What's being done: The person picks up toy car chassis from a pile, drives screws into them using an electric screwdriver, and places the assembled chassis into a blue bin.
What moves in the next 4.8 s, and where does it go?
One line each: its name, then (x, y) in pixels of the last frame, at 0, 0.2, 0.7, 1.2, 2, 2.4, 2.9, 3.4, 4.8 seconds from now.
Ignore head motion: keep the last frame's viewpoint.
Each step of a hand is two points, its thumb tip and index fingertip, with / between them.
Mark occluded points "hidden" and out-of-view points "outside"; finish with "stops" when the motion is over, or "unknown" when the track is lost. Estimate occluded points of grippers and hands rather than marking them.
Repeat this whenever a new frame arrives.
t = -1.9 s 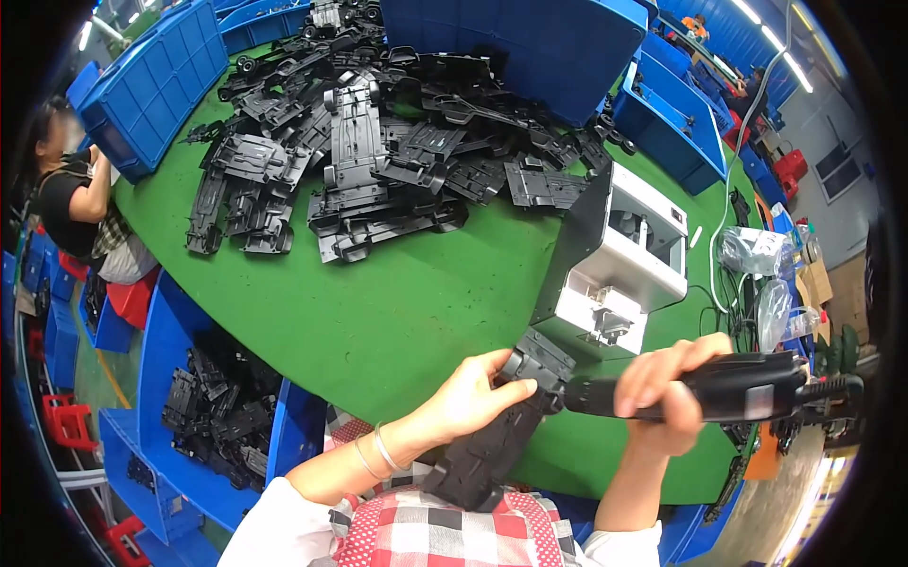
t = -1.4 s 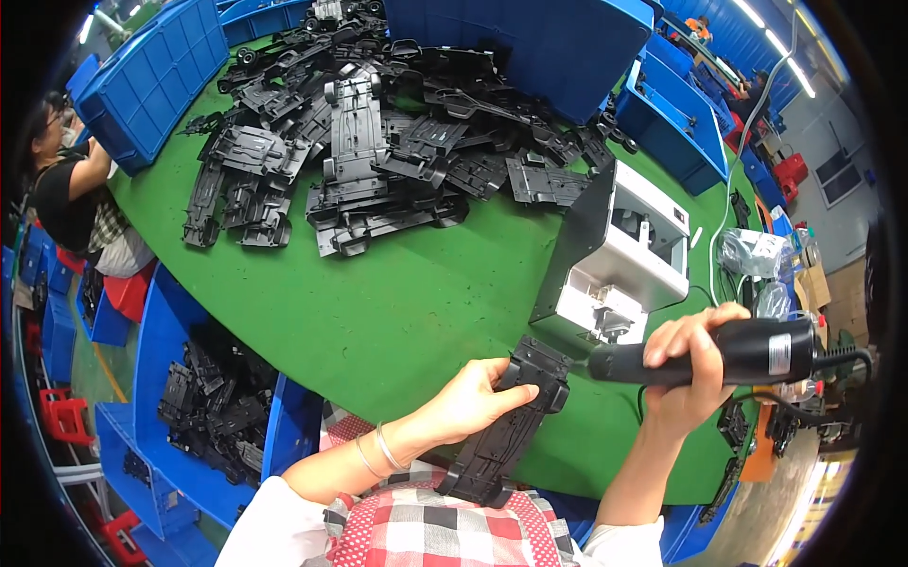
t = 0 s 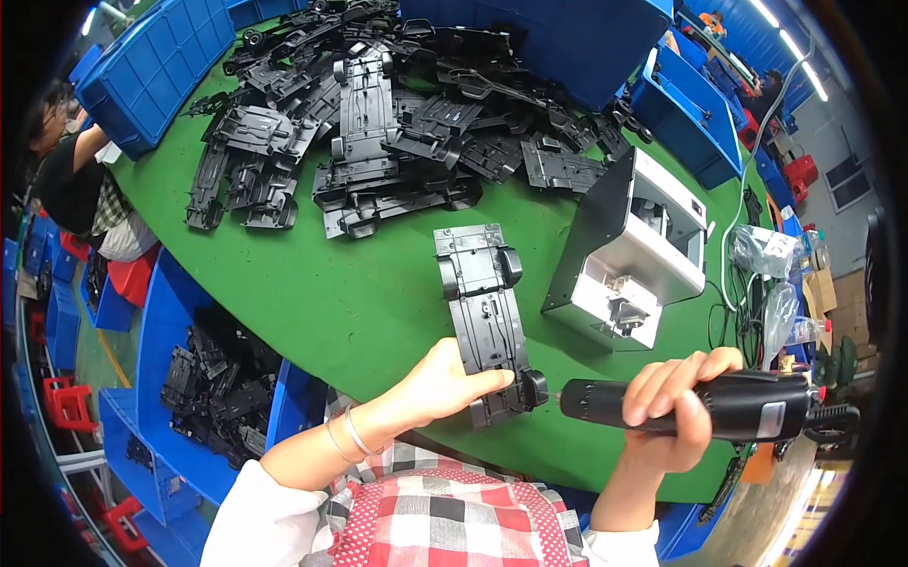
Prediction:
black electric screwdriver: (688, 404) (670, 409) (742, 388) (734, 381) (663, 426) (678, 411) hidden hidden (697, 369)
black toy car chassis: (487, 323) (487, 321) (492, 329) (488, 312) (490, 315) (531, 346) (689, 474) hidden hidden
black toy car chassis: (366, 111) (366, 111) (366, 111) (366, 111) (366, 111) (366, 111) (357, 87) (287, 129) (498, 402)
left hand: (512, 379)/(519, 349) (515, 377)/(522, 349) (515, 394)/(526, 357) (524, 368)/(526, 362) (534, 369)/(531, 379) (548, 409)/(541, 408) (390, 92)/(341, 64) (261, 89)/(329, 58) (540, 349)/(539, 338)
right hand: (687, 392)/(715, 358) (647, 396)/(683, 372) (749, 366)/(769, 347) (735, 349)/(761, 335) (646, 415)/(680, 390) (655, 421)/(668, 379) (714, 491)/(730, 476) unknown

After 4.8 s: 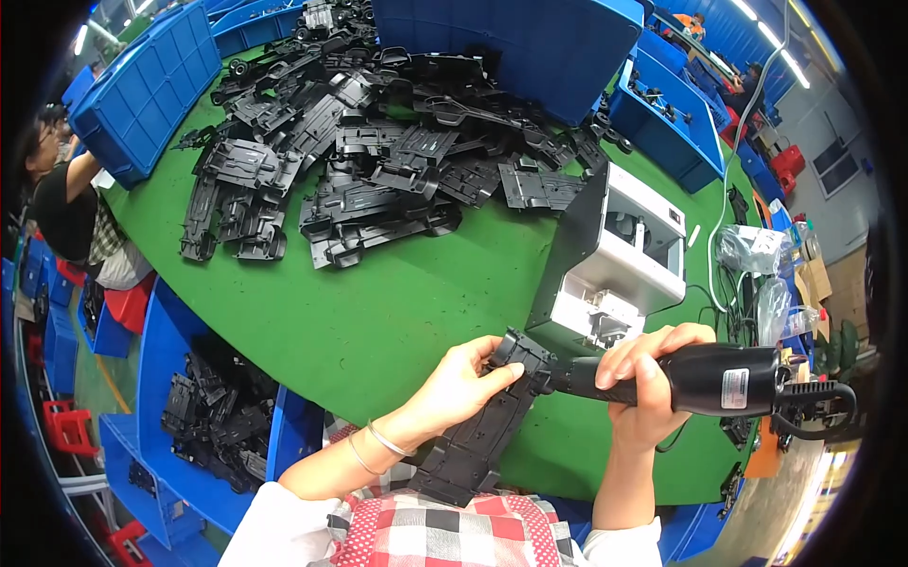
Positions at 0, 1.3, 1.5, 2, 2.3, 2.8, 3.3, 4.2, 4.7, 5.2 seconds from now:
black electric screwdriver: (674, 378) (655, 374) (659, 393) (713, 336) (670, 410) (669, 429) (697, 372) (652, 397) hidden hidden
black toy car chassis: (485, 420) (488, 439) (492, 449) (478, 381) (477, 355) (494, 366) (477, 337) (575, 398) hidden hidden
black toy car chassis: (250, 163) (250, 163) (250, 163) (250, 163) (250, 163) (250, 163) (250, 163) (250, 163) (264, 155) (306, 195)
left hand: (522, 366)/(523, 356) (531, 389)/(537, 386) (533, 411)/(540, 405) (483, 443)/(500, 409) (501, 403)/(502, 385) (506, 405)/(517, 389) (508, 380)/(517, 375) (561, 463)/(528, 462) (230, 164)/(193, 166) (275, 188)/(229, 163)
right hand: (637, 355)/(677, 336) (619, 351)/(651, 335) (636, 399)/(669, 355) (692, 313)/(719, 295) (667, 394)/(696, 359) (660, 436)/(689, 393) (693, 347)/(715, 322) (630, 406)/(644, 368) unknown

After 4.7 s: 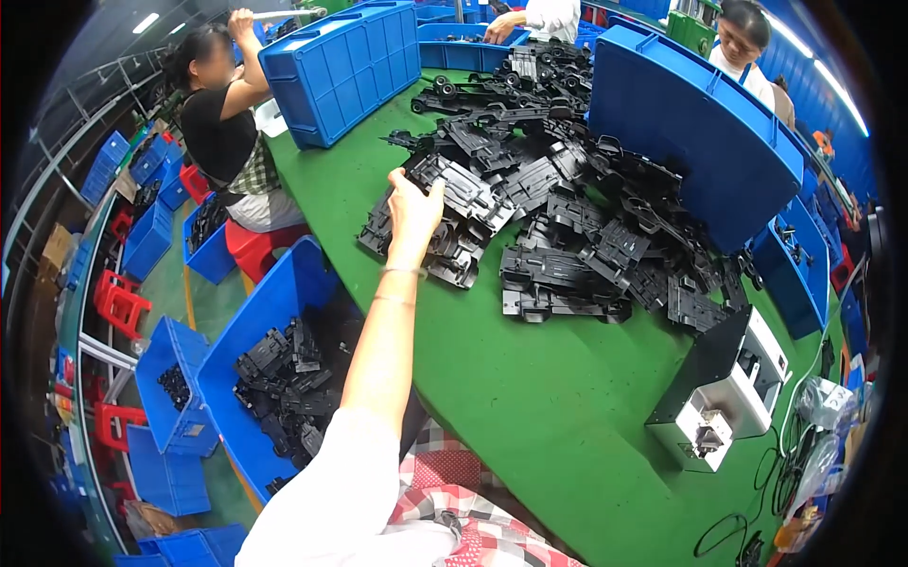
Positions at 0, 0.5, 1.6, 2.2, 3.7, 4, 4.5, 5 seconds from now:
black electric screwdriver: hidden hidden (767, 458) (733, 492) (777, 487) (774, 460) (722, 499) (771, 489)
black toy car chassis: (461, 190) (506, 247) (600, 466) (597, 481) (594, 499) (605, 433) (618, 412) (615, 418)
left hand: (432, 185)/(394, 171) (491, 232)/(450, 190) (624, 445)/(629, 441) (624, 461)/(630, 459) (564, 543)/(586, 533) (589, 491)/(609, 462) (618, 467)/(629, 437) (610, 471)/(625, 442)

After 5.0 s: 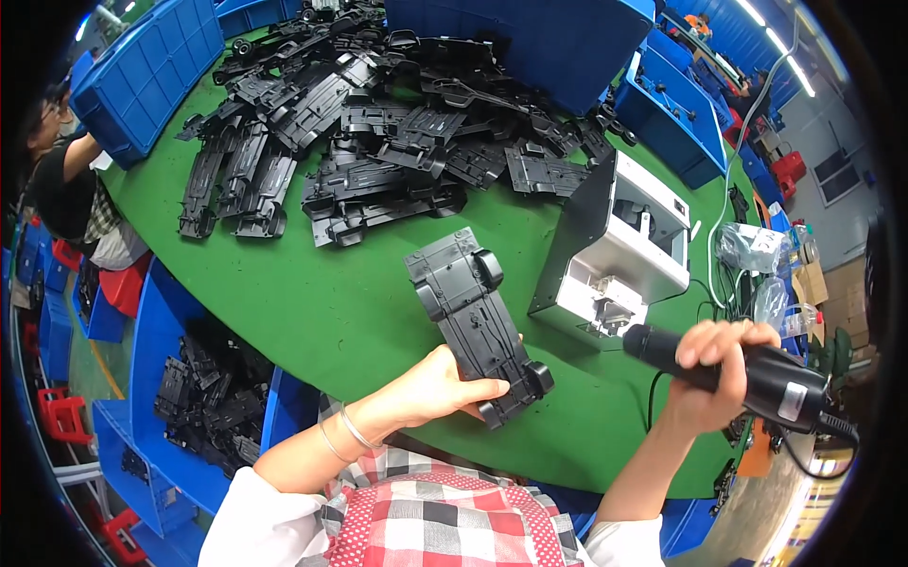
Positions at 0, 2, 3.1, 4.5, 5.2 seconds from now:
black electric screwdriver: (728, 370) hidden (694, 362) (665, 390) (718, 343)
black toy car chassis: (477, 326) hidden (696, 479) stops
black toy car chassis: (204, 181) (213, 163) (492, 391) (502, 421) (480, 358)
left hand: (509, 385)/(518, 345) (241, 179)/(211, 146) (523, 353)/(528, 352) (525, 386)/(533, 375) (493, 421)/(508, 383)
right hand: (726, 341)/(752, 323) (726, 417)/(733, 412) (679, 344)/(709, 315) (590, 371)/(631, 353) (700, 305)/(725, 293)

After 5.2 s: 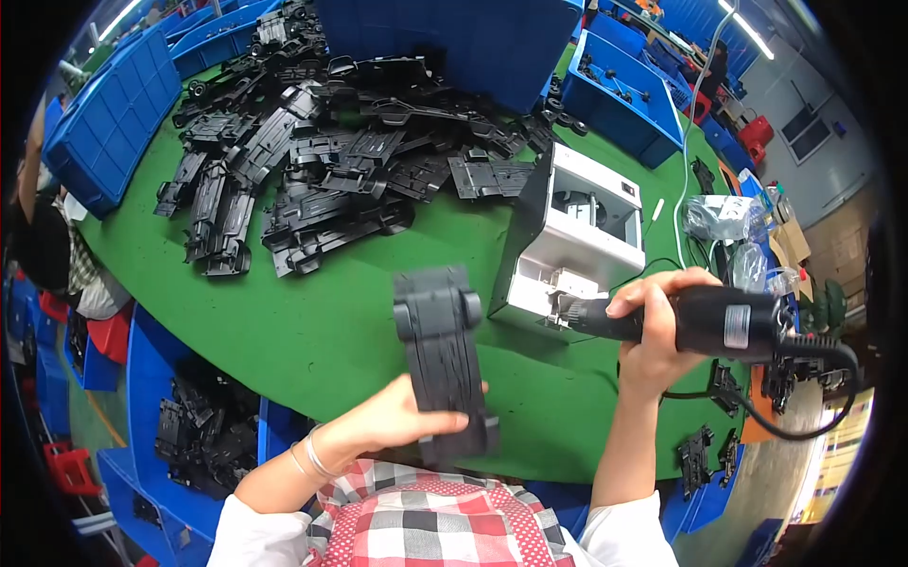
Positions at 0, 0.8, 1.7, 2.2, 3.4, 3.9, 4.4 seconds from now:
black electric screwdriver: (681, 320) (631, 379) (625, 389) (627, 383) (742, 451) (696, 523) (697, 512)
black toy car chassis: (694, 459) (694, 459) (694, 459) (694, 459) (725, 455) hidden hidden
black toy car chassis: (445, 364) (450, 333) (432, 314) (525, 411) hidden hidden hidden
left hand: (467, 424)/(479, 386) (485, 382)/(493, 348) (484, 362)/(485, 353) (569, 435)/(569, 429) (571, 540)/(576, 518) (552, 521)/(552, 500) (511, 481)/(519, 453)
right hand: (655, 285)/(681, 269) (583, 384)/(617, 347) (603, 379)/(633, 349) (576, 418)/(592, 388) (734, 442)/(734, 451) (685, 525)/(690, 529) (735, 494)/(730, 490)

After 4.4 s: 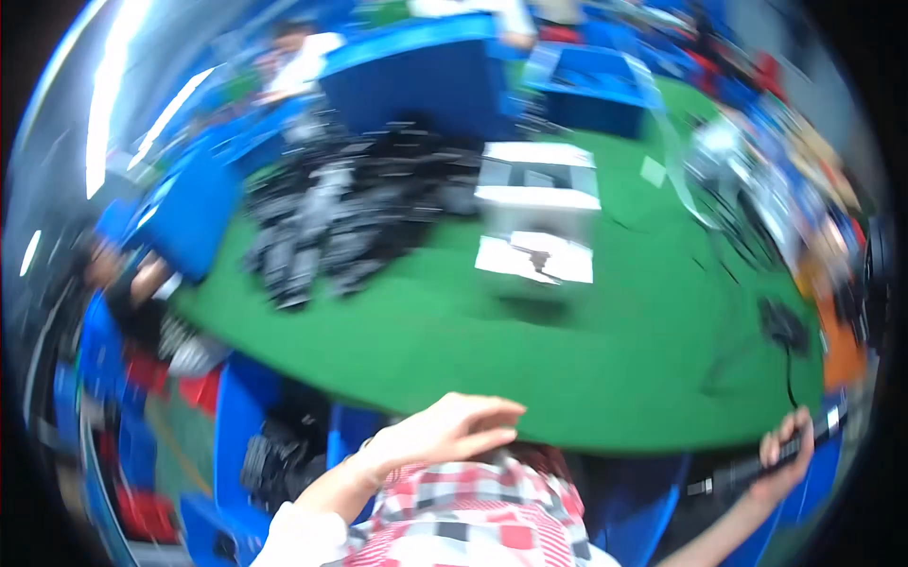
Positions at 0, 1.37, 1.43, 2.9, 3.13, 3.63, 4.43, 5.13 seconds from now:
black electric screwdriver: (766, 461) (633, 262) (642, 255) (538, 258) (588, 232) (546, 247) (544, 247) (512, 274)
black toy car chassis: hidden (265, 247) (273, 251) (457, 365) (461, 368) (456, 362) (475, 388) (410, 310)
left hand: (511, 436)/(520, 411) (279, 222)/(315, 206) (293, 229)/(328, 212) (482, 329)/(488, 322) (485, 336)/(496, 333) (480, 331)/(491, 331) (492, 395)/(512, 390) (453, 339)/(459, 324)
right hand: (807, 425)/(801, 422) (649, 229)/(639, 215) (661, 217)/(653, 206) (505, 260)/(535, 235) (573, 215)/(593, 185) (528, 230)/(549, 201) (541, 238)/(561, 202) (498, 267)/(523, 228)

